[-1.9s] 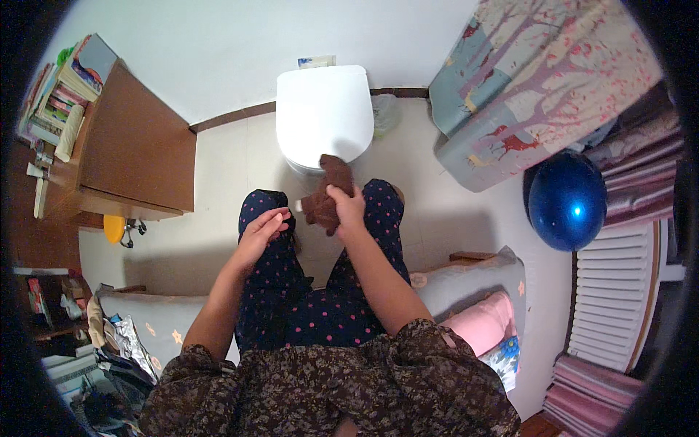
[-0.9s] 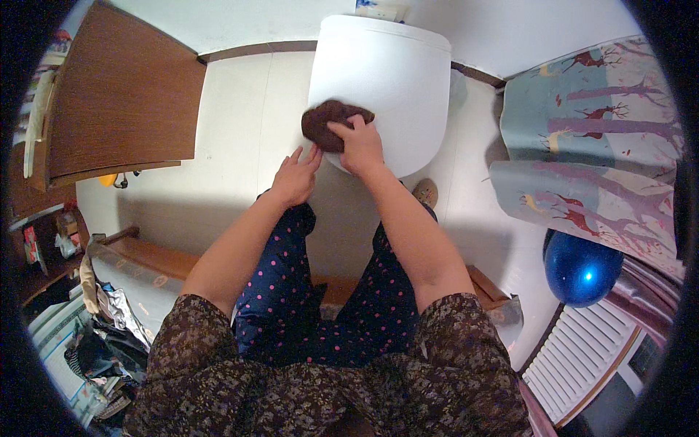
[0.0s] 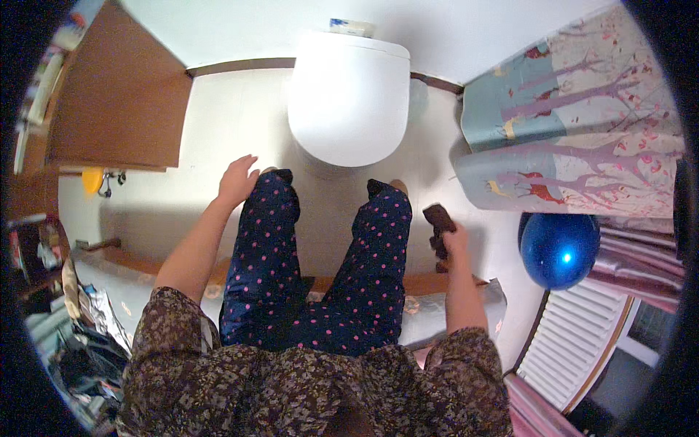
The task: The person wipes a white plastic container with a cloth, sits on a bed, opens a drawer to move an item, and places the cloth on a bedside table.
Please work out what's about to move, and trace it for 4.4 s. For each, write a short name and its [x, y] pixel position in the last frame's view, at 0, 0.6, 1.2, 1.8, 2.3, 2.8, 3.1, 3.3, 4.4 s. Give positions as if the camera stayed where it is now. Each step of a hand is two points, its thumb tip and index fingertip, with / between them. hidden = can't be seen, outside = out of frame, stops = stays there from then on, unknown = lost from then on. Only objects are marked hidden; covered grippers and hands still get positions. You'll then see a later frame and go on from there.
brown cloth: [439, 227] [438, 263] [418, 268] [410, 263] [412, 262] [414, 256] [416, 258] stops
left hand: [257, 173]/[254, 160] [224, 256]/[221, 244] [217, 242]/[217, 231] [220, 252]/[219, 242] [221, 253]/[220, 242] [215, 257]/[214, 246] [217, 260]/[215, 249] [211, 258]/[209, 246] [208, 260]/[206, 251]
right hand: [442, 229]/[444, 221] [435, 271]/[442, 260] [420, 278]/[431, 260] [410, 276]/[421, 258] [411, 270]/[422, 255] [411, 267]/[422, 251] [413, 265]/[425, 251] [413, 263]/[426, 251] [416, 265]/[425, 257]

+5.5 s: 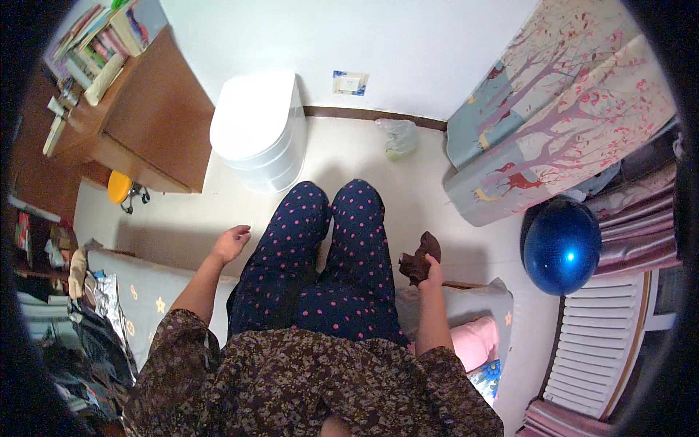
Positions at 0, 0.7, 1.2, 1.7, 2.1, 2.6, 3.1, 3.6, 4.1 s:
brown cloth: [422, 258] [405, 258] [419, 249] [433, 273] [491, 271] [519, 293] [537, 340] [526, 372] [546, 390]
left hand: [250, 236]/[248, 228] [319, 212]/[303, 185] [306, 233]/[287, 219] [263, 172]/[255, 180] [308, 161]/[308, 155] [470, 154]/[461, 154] [590, 239]/[584, 240] [561, 234]/[556, 228] [568, 252]/[564, 244]
right hand: [426, 252]/[424, 251] [403, 257]/[413, 260] [416, 253]/[429, 252] [428, 278]/[443, 280] [484, 278]/[494, 284] [519, 293]/[514, 304] [543, 336]/[529, 344] [531, 374]/[523, 377] [549, 390]/[543, 394]

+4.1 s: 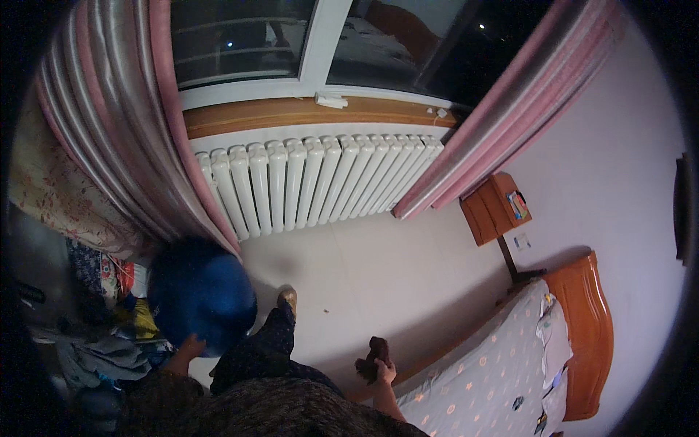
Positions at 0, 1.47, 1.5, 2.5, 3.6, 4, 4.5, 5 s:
brown cloth: [376, 357] [451, 231] [452, 233] [469, 219] [502, 246] [513, 248] [526, 243] [545, 217]
white charger with cable: [441, 113] [441, 113] [441, 113] [463, 117] [527, 118] [522, 123] hidden hidden
pink and silver curtain: [524, 104] [524, 104] [524, 104] [524, 104] [528, 138] [526, 133] [504, 113] [493, 121]
left hand: [205, 343]/[198, 335] [422, 149]/[418, 148] [424, 147]/[421, 146] [474, 116]/[469, 113] [544, 126]/[542, 122] [535, 130]/[534, 127] [506, 120]/[501, 120] [498, 133]/[490, 127]
right hand: [375, 359]/[381, 356] [452, 231]/[452, 231] [452, 233]/[452, 233] [470, 220]/[473, 221] [502, 246]/[503, 250] [514, 246]/[513, 252] [528, 242]/[527, 247] [546, 218]/[547, 221]

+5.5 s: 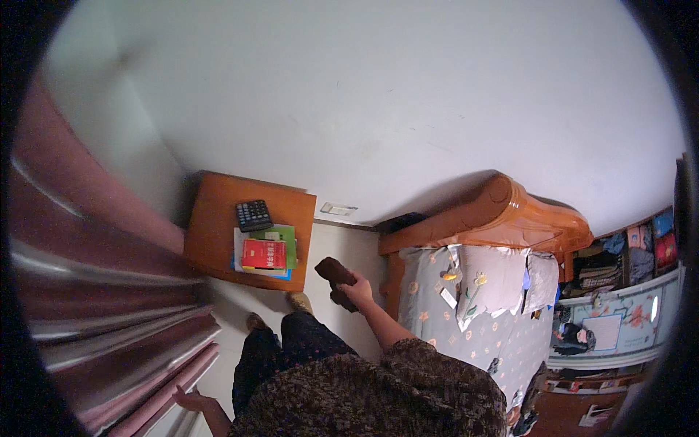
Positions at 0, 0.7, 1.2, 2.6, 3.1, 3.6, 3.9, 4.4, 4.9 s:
brown cloth: [336, 280] [375, 305] [372, 319] [371, 319] [371, 328] [364, 323] [366, 321] [361, 319] [354, 316]
left hand: [170, 386]/[169, 384] [233, 309]/[237, 309] [247, 294]/[251, 291] [246, 279]/[253, 271] [242, 278]/[248, 272] [243, 277]/[249, 271] [242, 277]/[247, 272] [242, 307]/[245, 301] [242, 331]/[246, 329]
right hand: [338, 285]/[344, 270] [378, 310]/[381, 296] [374, 322]/[376, 311] [373, 323]/[376, 314] [374, 332]/[377, 322] [366, 327]/[370, 317] [367, 325]/[371, 314] [362, 323]/[364, 311] [356, 320]/[356, 309]

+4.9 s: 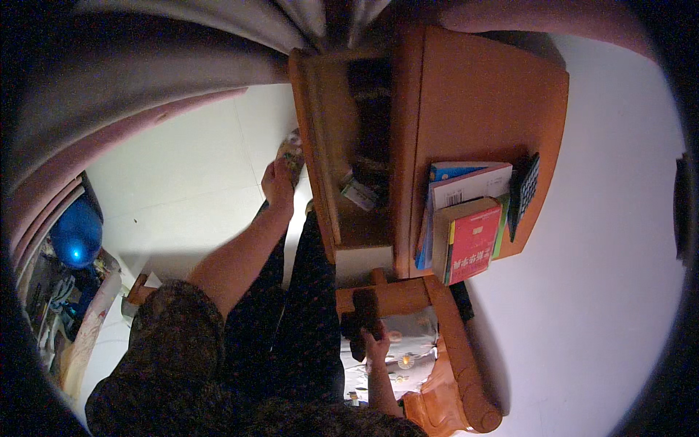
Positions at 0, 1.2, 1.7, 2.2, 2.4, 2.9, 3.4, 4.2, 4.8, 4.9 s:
white charger with cable: [293, 142] [357, 123] [357, 120] [357, 120] hidden hidden hidden hidden hidden hidden
wooden nightstand drawer: [341, 153] [341, 153] [341, 153] [338, 153] [339, 155] [327, 150] [336, 159] [332, 157] [374, 158] [375, 156]
left hand: [280, 159]/[285, 159] [319, 142]/[327, 140] [326, 171]/[302, 157] [327, 160]/[325, 154] [322, 154]/[330, 151] [321, 160]/[318, 158] [320, 173]/[339, 178] [341, 176]/[333, 176] [358, 143]/[392, 157] [371, 143]/[405, 159]

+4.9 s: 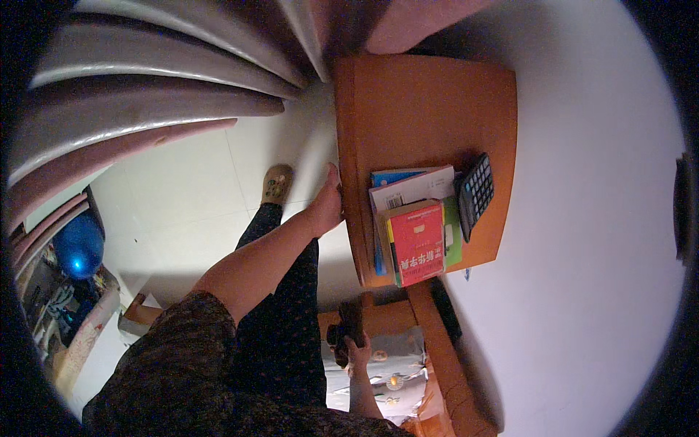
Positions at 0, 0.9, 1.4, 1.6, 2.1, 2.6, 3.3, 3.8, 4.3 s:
brown cloth: [346, 329] [356, 314] [363, 270] [364, 258] [310, 255] [294, 273] [272, 299] [287, 267] [325, 243]
wooden nightstand drawer: [335, 174] [349, 168] [349, 168] [349, 168] [349, 168] [349, 168] [349, 168] [349, 168] hidden
black flashlight with strap: hidden hidden hidden hidden hidden hidden [69, 221] [154, 208] [302, 76]
left hand: [329, 162]/[367, 177] [174, 197]/[153, 185] [125, 227]/[103, 218] [113, 240]/[99, 232] [31, 205]/[25, 196] unknown
right hand: [346, 338]/[358, 328] [354, 323]/[368, 315] [358, 278]/[372, 262] [358, 269]/[373, 252] [304, 270]/[317, 254] [267, 285]/[281, 280] [267, 307]/[296, 293] [275, 279]/[319, 268] [319, 250]/[347, 256]

